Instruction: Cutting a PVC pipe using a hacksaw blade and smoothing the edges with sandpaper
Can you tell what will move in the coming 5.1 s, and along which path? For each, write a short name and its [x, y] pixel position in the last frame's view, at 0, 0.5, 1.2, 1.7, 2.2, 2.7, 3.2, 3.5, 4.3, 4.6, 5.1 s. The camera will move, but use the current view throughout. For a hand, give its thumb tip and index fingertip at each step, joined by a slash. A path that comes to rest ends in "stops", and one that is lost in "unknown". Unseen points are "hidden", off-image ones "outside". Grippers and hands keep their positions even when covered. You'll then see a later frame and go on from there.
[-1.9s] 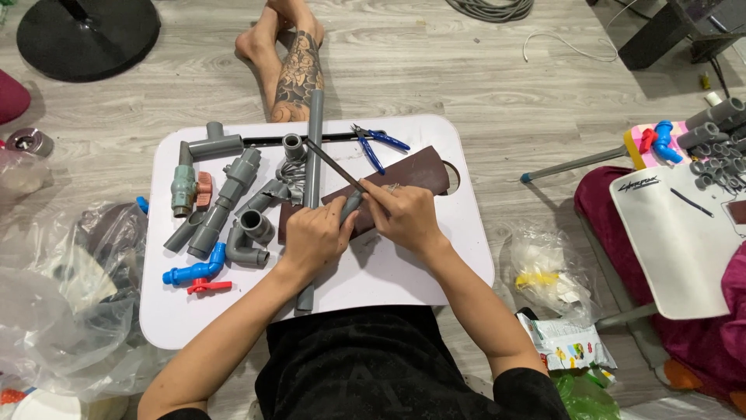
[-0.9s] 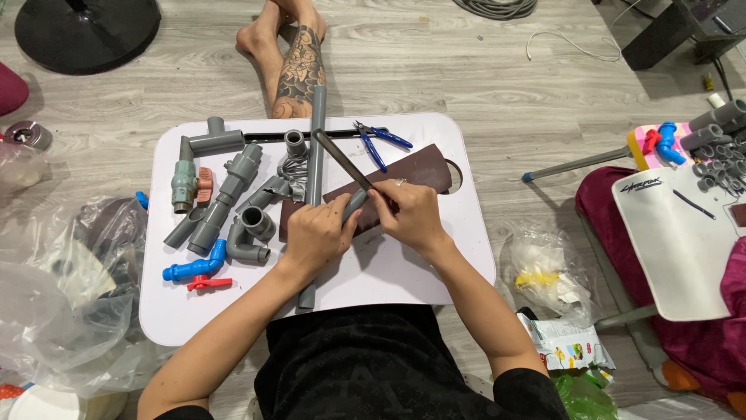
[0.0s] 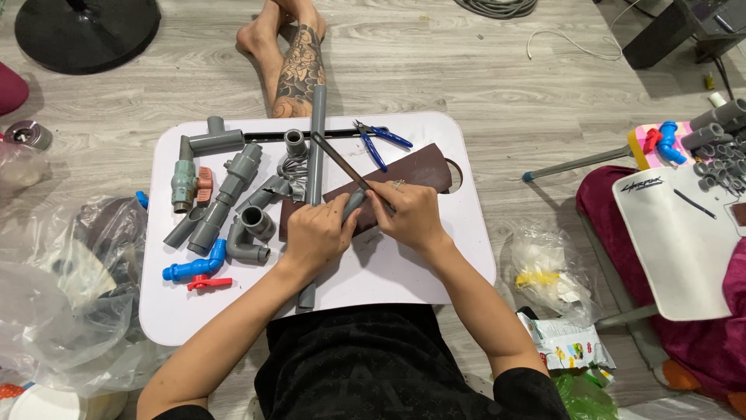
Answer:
hacksaw blade with black taped handle: [373, 194] [376, 194] [377, 194] [372, 194] [376, 194] [375, 195] [372, 195] [374, 195] [377, 198] [387, 203] [383, 210]
short grey PVC pipe piece: [352, 204] [353, 203] [353, 204] [350, 205] [352, 205] [351, 205] [351, 206] [349, 205] [345, 206] [335, 205] [340, 212]
left hand: [359, 210]/[345, 198] [361, 211]/[346, 199] [361, 210]/[346, 198] [360, 210]/[345, 199] [360, 212]/[347, 198] [361, 212]/[347, 197] [360, 211]/[345, 200] [359, 212]/[346, 199] [357, 211]/[346, 199] [352, 208]/[341, 199] [342, 204]/[350, 188]
right hand: [371, 190]/[368, 186] [373, 188]/[370, 191] [373, 186]/[370, 193] [370, 191]/[368, 188] [372, 189]/[372, 193] [372, 189]/[373, 192] [368, 192]/[368, 188] [368, 193]/[370, 190] [371, 189]/[370, 195] [382, 188]/[382, 192] [391, 180]/[384, 173]

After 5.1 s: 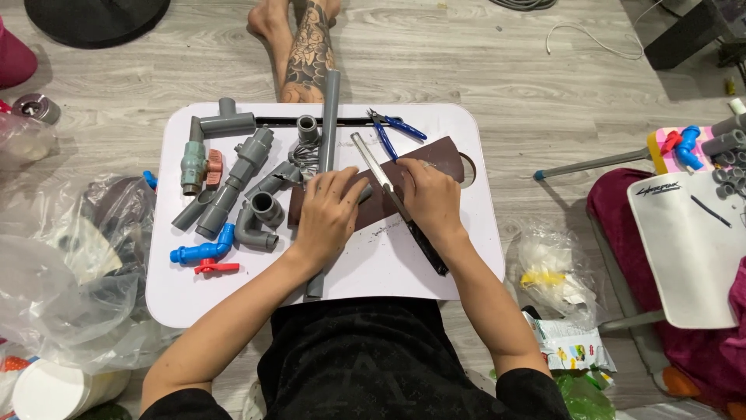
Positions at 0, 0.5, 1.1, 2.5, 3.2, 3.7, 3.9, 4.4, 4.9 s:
hacksaw blade with black taped handle: [397, 203] [397, 204] [401, 207] [405, 205] [404, 205] [400, 208] [395, 206] [417, 207] [413, 205]
left hand: [357, 195]/[366, 179] [367, 196]/[373, 181] [375, 205]/[381, 190] [373, 201]/[378, 170] [375, 204]/[382, 172] [397, 214]/[395, 216] [438, 300]/[455, 292] [431, 360]/[473, 370] [417, 408]/[391, 410]
right hand: [408, 174]/[401, 166] [394, 174]/[392, 160] [391, 173]/[392, 166] [388, 184]/[396, 194] [387, 183]/[394, 193] [392, 182]/[401, 195] [380, 180]/[389, 189] [402, 179]/[411, 193] [396, 179]/[404, 191]

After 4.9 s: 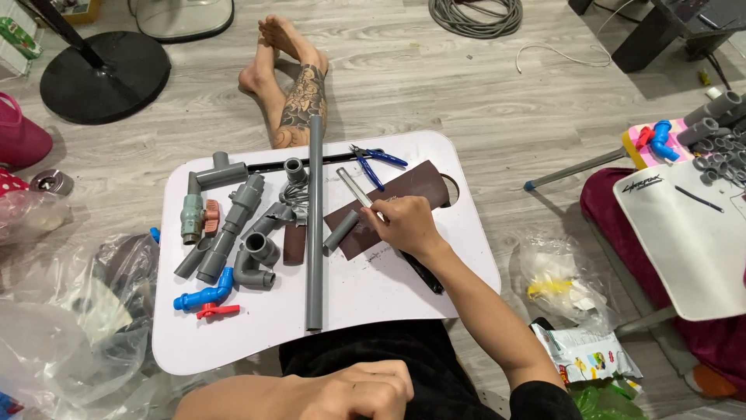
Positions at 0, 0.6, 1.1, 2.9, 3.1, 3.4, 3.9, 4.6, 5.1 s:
left hand: outside [394, 412]/outside [388, 411]/outside unknown
right hand: [369, 206]/[378, 216] [368, 204]/[378, 217] [368, 202]/[378, 216] [367, 209]/[375, 216] [369, 207]/[380, 219] [372, 201]/[375, 202] [368, 226]/[371, 219] stops

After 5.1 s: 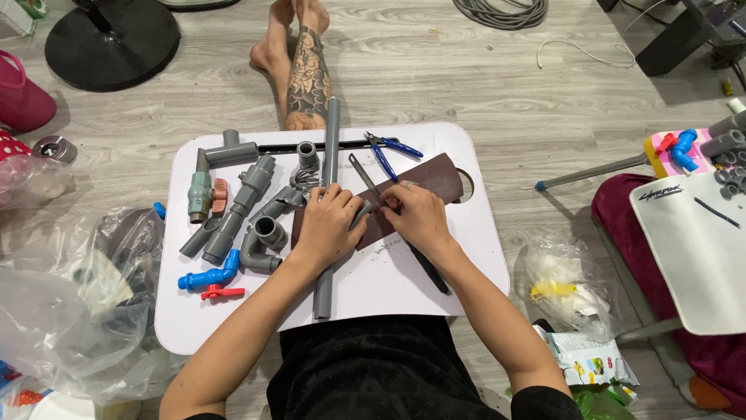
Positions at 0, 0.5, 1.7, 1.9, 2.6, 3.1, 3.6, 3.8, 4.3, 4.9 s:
hacksaw blade with black taped handle: [397, 222] [396, 220] [384, 231] [386, 231] [394, 223] [393, 206] [388, 227] [390, 229] [390, 223] [405, 208]
left hand: [366, 213]/[359, 207] [367, 215]/[360, 207] [363, 220]/[356, 211] [362, 220]/[355, 212] [362, 218]/[355, 211] [361, 214]/[369, 204] [381, 222]/[380, 230] [375, 217]/[372, 228] [363, 204]/[364, 212] [358, 194]/[357, 201]
right hand: [388, 211]/[387, 200] [389, 205]/[382, 196] [374, 226]/[378, 213] [380, 219]/[378, 212] [387, 214]/[385, 199] [387, 196]/[386, 183] [383, 209]/[382, 197] [383, 213]/[381, 200] [389, 202]/[382, 196] [384, 206]/[386, 207]

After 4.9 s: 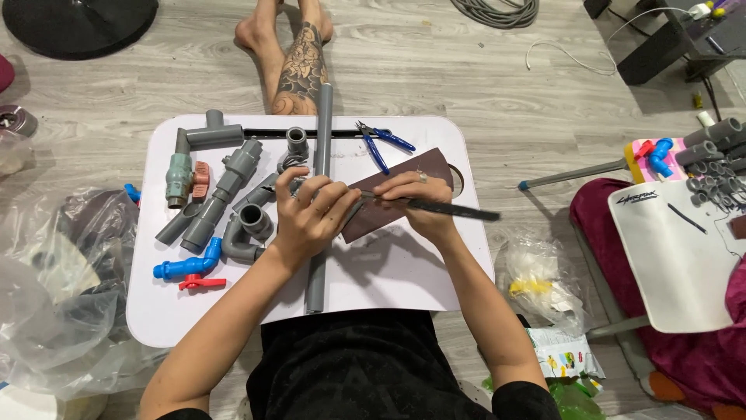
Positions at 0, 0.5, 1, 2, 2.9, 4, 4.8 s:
hacksaw blade with black taped handle: [402, 202] [475, 157] [448, 158] [419, 164] stops
right hand: [381, 200]/[383, 200] [487, 154]/[476, 153] [445, 156]/[442, 154] [415, 160]/[410, 158] stops

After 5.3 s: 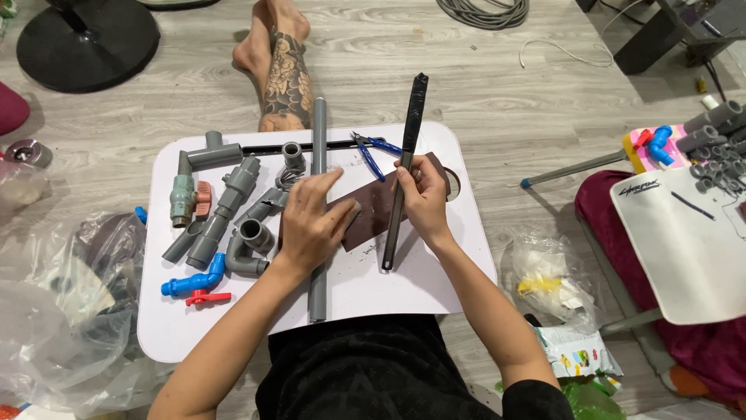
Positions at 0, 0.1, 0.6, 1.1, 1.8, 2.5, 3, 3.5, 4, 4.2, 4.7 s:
hacksaw blade with black taped handle: [403, 175] [404, 175] [404, 175] [401, 181] [404, 184] [404, 180] [412, 170] [417, 168] [413, 158] stops
left hand: [359, 200]/[351, 199] [352, 199]/[347, 173] [347, 193]/[349, 179] [353, 196]/[346, 196] [326, 205]/[345, 182] [345, 206]/[352, 195] [361, 228]/[357, 212] [358, 215]/[354, 206] [346, 201]/[338, 187] [345, 200]/[336, 190] [347, 203]/[336, 195]
right hand: [400, 167]/[395, 165] [401, 168]/[396, 166] [400, 170]/[395, 166] [397, 173]/[392, 170] [408, 169]/[399, 169] [411, 173]/[402, 162] [424, 163]/[417, 150] [430, 160]/[427, 148] [402, 168]/[405, 161] [394, 171]/[397, 169] [387, 176]/[390, 174]

